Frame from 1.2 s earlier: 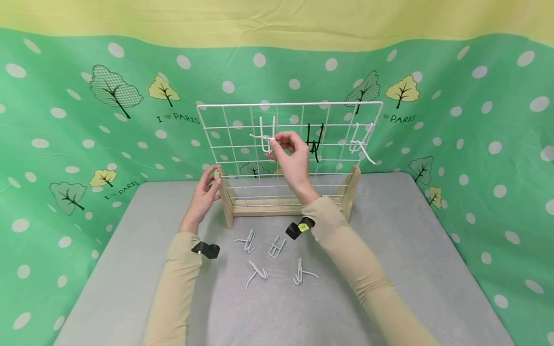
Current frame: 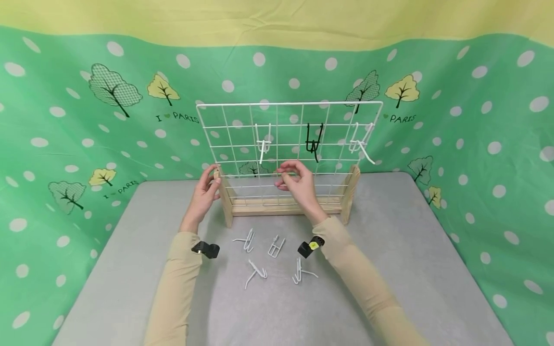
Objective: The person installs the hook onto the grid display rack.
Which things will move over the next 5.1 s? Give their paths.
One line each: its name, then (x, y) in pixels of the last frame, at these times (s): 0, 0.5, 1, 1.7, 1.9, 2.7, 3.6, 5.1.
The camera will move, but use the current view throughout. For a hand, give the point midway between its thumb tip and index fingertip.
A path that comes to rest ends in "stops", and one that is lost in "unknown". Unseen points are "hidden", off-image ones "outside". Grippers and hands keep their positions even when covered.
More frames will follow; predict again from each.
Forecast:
white wire hook: (299, 271) (299, 271) (299, 271) (299, 271) (299, 271) (299, 272) (297, 270) (291, 248)
right hand: (278, 170) (282, 196) (289, 222) (296, 251) (298, 255) (296, 269) (296, 269) (291, 247)

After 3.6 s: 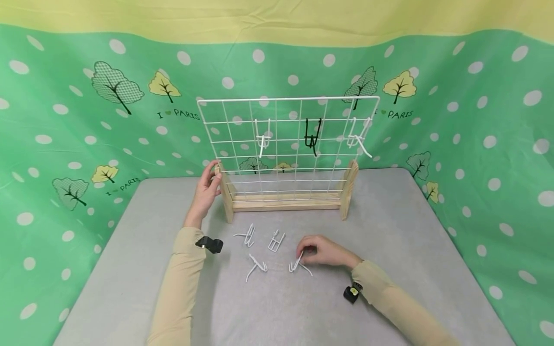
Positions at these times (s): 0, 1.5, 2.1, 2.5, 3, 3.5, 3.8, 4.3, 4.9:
white wire hook: (297, 263) (290, 242) (286, 233) (282, 226) (276, 215) (266, 202) (258, 195) (245, 185) (226, 175)
right hand: (296, 263) (291, 241) (286, 232) (283, 224) (277, 212) (267, 200) (260, 195) (246, 182) (227, 172)

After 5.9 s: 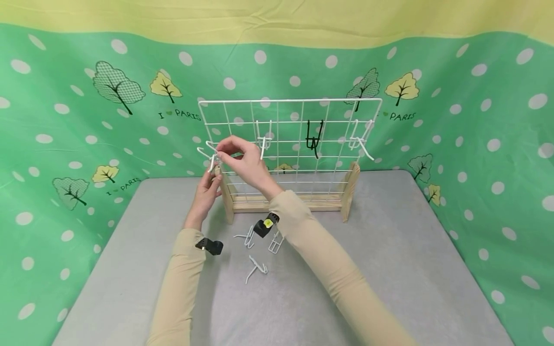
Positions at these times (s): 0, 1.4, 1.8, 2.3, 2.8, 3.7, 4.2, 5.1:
white wire hook: (211, 155) (216, 132) (214, 132) (213, 132) (216, 136) stops
right hand: (212, 151) (218, 131) (218, 132) (217, 133) (219, 145) (239, 174) (249, 187) (261, 210)

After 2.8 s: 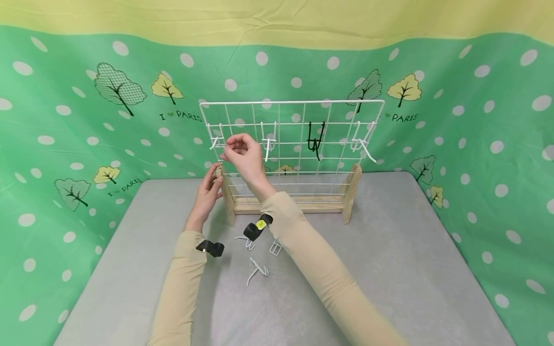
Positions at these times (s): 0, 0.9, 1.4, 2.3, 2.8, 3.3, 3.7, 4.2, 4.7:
right hand: (221, 146) (241, 175) (250, 188) (262, 212) (270, 217) (279, 225) (283, 235) (280, 241) (275, 237)

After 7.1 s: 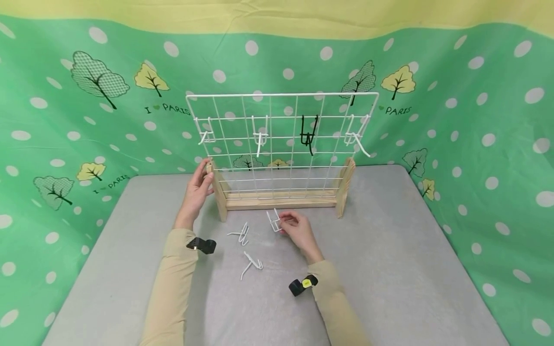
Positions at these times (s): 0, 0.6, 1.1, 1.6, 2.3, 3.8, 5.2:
white wire hook: (274, 221) (286, 215) (301, 203) (310, 198) (320, 192) (318, 185) (316, 189)
right hand: (276, 222) (288, 216) (304, 205) (313, 200) (323, 194) (320, 187) (319, 196)

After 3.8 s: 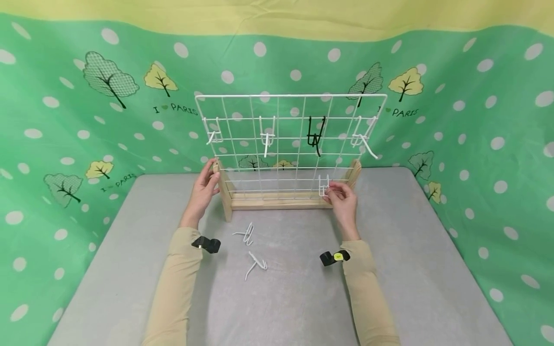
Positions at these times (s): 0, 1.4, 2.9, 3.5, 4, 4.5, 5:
right hand: (326, 188) (324, 197) (294, 221) (278, 236) (268, 244) (259, 247) (249, 252)

